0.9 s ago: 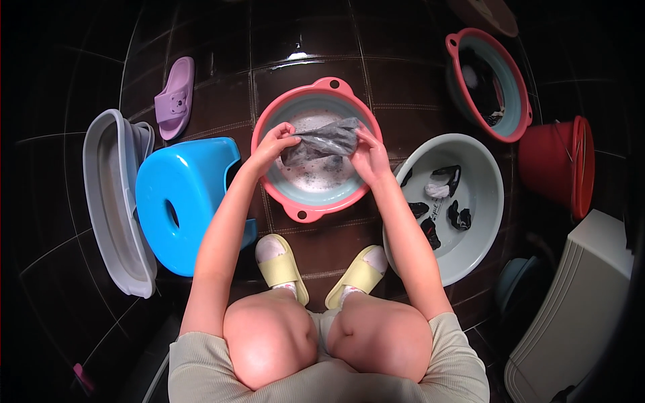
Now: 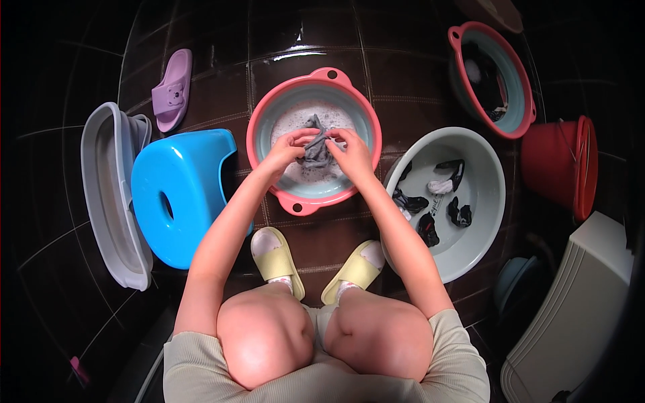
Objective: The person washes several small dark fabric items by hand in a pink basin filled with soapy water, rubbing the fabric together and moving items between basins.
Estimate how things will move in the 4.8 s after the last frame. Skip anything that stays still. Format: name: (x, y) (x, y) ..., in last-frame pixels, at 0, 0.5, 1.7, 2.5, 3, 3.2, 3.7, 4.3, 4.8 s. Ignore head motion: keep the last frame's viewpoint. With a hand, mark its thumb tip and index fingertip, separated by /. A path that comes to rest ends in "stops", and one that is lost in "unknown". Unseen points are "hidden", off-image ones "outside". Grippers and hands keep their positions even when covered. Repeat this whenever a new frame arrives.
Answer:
gray sock: (316, 146) (323, 157) (322, 143) (324, 150) (321, 153) (308, 149) (323, 146) (313, 141) (324, 136)
left hand: (303, 156)/(318, 132) (316, 149)/(317, 131) (318, 149)/(315, 126) (319, 134)/(326, 140) (306, 126)/(327, 137) (297, 127)/(312, 132) (303, 144)/(296, 149) (282, 134)/(284, 122) (282, 120)/(299, 119)
right hand: (329, 145)/(330, 133) (335, 140)/(331, 136) (341, 132)/(339, 130) (341, 129)/(330, 130) (340, 131)/(333, 131) (338, 127)/(328, 132) (351, 120)/(341, 120) (340, 136)/(347, 133) (371, 125)/(363, 123)

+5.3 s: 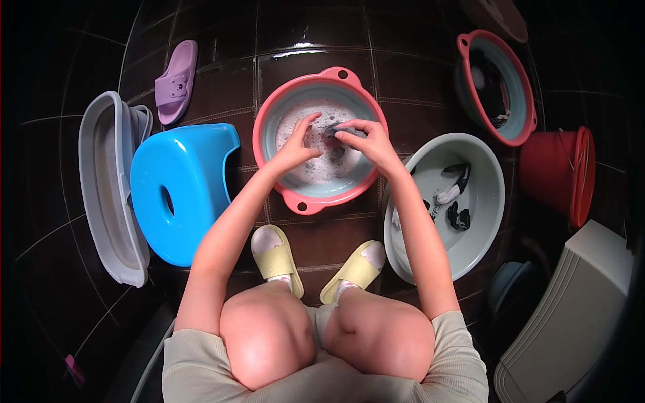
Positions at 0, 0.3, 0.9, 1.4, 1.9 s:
gray sock: (336, 132) (341, 139) (322, 134) (330, 122) (326, 142)
left hand: (319, 149)/(318, 116) (333, 140)/(334, 133) (300, 107)/(297, 111) (302, 107)/(296, 106) (321, 127)/(326, 133)
right hand: (340, 138)/(337, 128) (346, 122)/(346, 120) (336, 130)/(333, 133) (364, 117)/(353, 116) (345, 115)/(341, 121)

